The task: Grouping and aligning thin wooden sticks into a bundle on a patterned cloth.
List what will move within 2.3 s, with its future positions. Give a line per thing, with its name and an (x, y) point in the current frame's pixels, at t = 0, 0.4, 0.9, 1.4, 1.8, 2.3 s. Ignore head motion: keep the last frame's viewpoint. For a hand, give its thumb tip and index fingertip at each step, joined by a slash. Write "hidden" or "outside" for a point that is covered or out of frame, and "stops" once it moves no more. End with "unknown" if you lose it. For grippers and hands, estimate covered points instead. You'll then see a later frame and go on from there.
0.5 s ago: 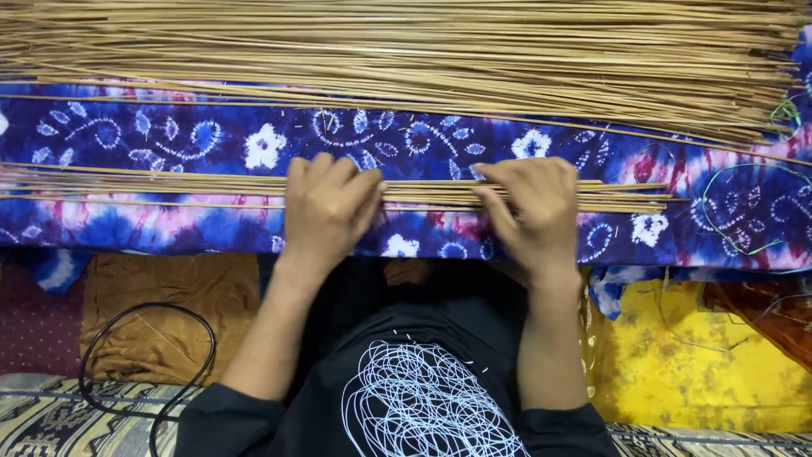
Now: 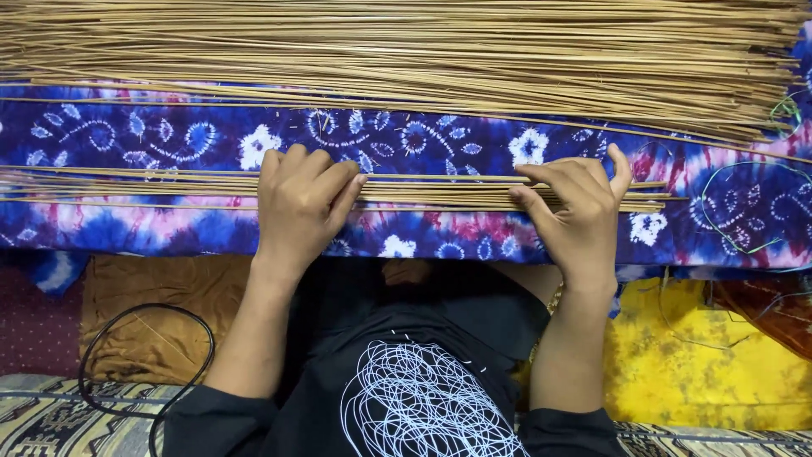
right hand: (510, 186)/(518, 171) (515, 180)/(519, 168) (508, 174)/(516, 175) (513, 168)/(515, 175) (518, 165)/(521, 174) (611, 156)/(600, 168)

